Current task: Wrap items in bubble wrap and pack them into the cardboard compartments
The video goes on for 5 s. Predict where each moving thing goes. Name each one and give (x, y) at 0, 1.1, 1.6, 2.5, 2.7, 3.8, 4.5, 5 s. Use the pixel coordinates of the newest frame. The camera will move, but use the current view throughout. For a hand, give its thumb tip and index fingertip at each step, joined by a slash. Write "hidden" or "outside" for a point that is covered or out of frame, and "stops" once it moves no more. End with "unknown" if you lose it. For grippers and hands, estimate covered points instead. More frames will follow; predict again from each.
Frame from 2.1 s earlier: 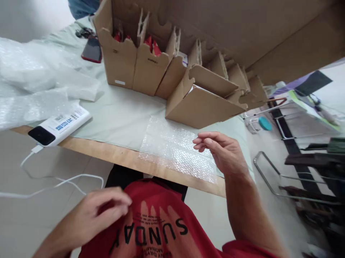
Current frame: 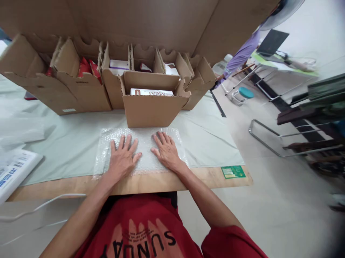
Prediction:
long bubble wrap sheet: (143, 151) (146, 153) (148, 154) (145, 154) (144, 155) (154, 162) (135, 163) (131, 155)
left hand: (138, 152)/(136, 139) (112, 169)/(119, 160) (108, 158)/(106, 159) (109, 151)/(101, 147) (109, 153)/(99, 147) (146, 178)/(153, 167) (134, 180)/(136, 173) (127, 169)/(120, 156)
right hand: (151, 148)/(152, 135) (192, 164)/(184, 161) (190, 164)/(188, 165) (183, 156)/(186, 154) (179, 156)/(185, 156) (182, 177)/(178, 156) (147, 177)/(144, 165) (145, 165)/(144, 153)

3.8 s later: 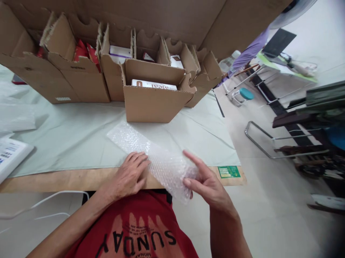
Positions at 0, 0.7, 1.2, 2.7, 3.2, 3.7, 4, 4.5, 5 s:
long bubble wrap sheet: (154, 159) (134, 159) (130, 151) (137, 144) (143, 167) (160, 157) (230, 84) (203, 73) (198, 80)
left hand: (144, 175)/(151, 164) (133, 177)/(135, 169) (125, 165)/(118, 151) (126, 155)/(119, 147) (141, 166)/(142, 154) (156, 153)/(158, 143) (169, 79)/(171, 74) (165, 89)/(168, 83) (153, 95)/(159, 91)
right hand: (182, 177)/(179, 155) (145, 174)/(143, 161) (144, 162)/(143, 149) (144, 154)/(139, 149) (150, 165)/(150, 142) (171, 154)/(172, 154) (245, 85)/(240, 82) (213, 71)/(212, 71) (209, 75)/(207, 73)

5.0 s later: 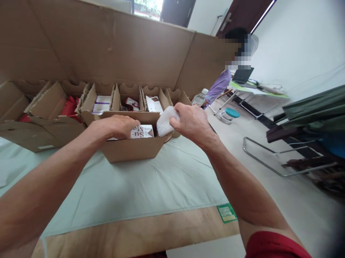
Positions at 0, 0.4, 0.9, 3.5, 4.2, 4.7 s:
long bubble wrap sheet: (167, 122) (153, 124) (151, 130) hidden (149, 147) (151, 149)
cardboard box with Super Meal carton: (135, 142) (135, 142) (130, 141) hidden (114, 153) (117, 154)
left hand: (129, 137)/(137, 131) (122, 134)/(130, 127) (108, 127)/(104, 115) (127, 213)/(115, 187) (101, 186)/(87, 169) (97, 184)/(86, 165)
right hand: (174, 118)/(174, 116) (155, 121)/(156, 116) (145, 132)/(148, 127) unknown

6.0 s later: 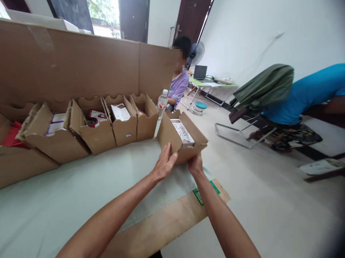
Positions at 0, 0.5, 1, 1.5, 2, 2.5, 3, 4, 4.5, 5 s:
cardboard box with Super Meal carton: (181, 138) (176, 132) (172, 128) (168, 125) (164, 123) (163, 120) (157, 113) stops
cardboard box with cracker bag: (146, 117) (148, 116) (144, 116) (144, 116) (143, 118) (143, 116) (142, 119) (179, 177) (90, 167) (98, 148)
left hand: (177, 156)/(170, 145) (144, 120)/(146, 114) (141, 124)/(144, 122) (141, 123)/(144, 122) (139, 124)/(141, 124) (142, 126)/(145, 118) (141, 176)/(147, 167) (141, 200)/(137, 173) (65, 201)/(62, 190) unknown
right hand: (199, 146)/(189, 144) (184, 130)/(179, 133) unknown

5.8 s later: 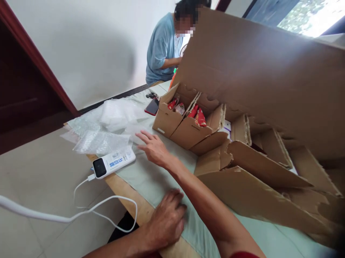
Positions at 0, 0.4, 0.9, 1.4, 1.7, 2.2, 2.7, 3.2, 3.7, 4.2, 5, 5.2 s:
square bubble wrap sheet: (101, 143) (142, 169) (218, 232) (221, 232) (223, 246) outside (209, 251) (204, 245) (206, 246) (211, 245) (213, 242) (218, 257)
left hand: (182, 221)/(187, 211) (179, 213)/(186, 204) (179, 214)/(181, 209) (202, 224)/(194, 195) (199, 227)/(205, 228) (184, 217)/(184, 202) (192, 215)/(193, 198) (194, 224)/(197, 205) (191, 232)/(195, 219) (170, 242)/(191, 229) (192, 219)/(192, 199) (191, 215)/(194, 201)
right hand: (145, 149)/(137, 151) (167, 165)/(163, 160) outside outside outside/(245, 257) outside/(248, 255) (251, 257)/(250, 242) (231, 253)/(231, 235) outside/(233, 249) outside (242, 257)/(241, 254) outside

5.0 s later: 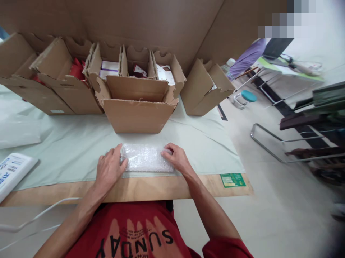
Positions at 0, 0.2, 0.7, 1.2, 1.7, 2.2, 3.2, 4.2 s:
square bubble wrap sheet: (147, 158) (148, 164) (143, 168) (133, 168) (129, 168) (128, 164) (142, 163) (180, 76)
left hand: (123, 158)/(120, 145) (121, 156)/(124, 145) (146, 191)/(153, 178) (130, 184)/(136, 179) (123, 175)/(122, 171) (122, 170)/(117, 161) (142, 169)/(143, 156) (122, 123)/(130, 118)
right hand: (163, 152)/(164, 150) (165, 160)/(168, 158) (164, 169)/(166, 159) (151, 192)/(156, 164) (140, 173)/(142, 177) (135, 179)/(127, 174) (142, 169)/(140, 154) (183, 81)/(187, 67)

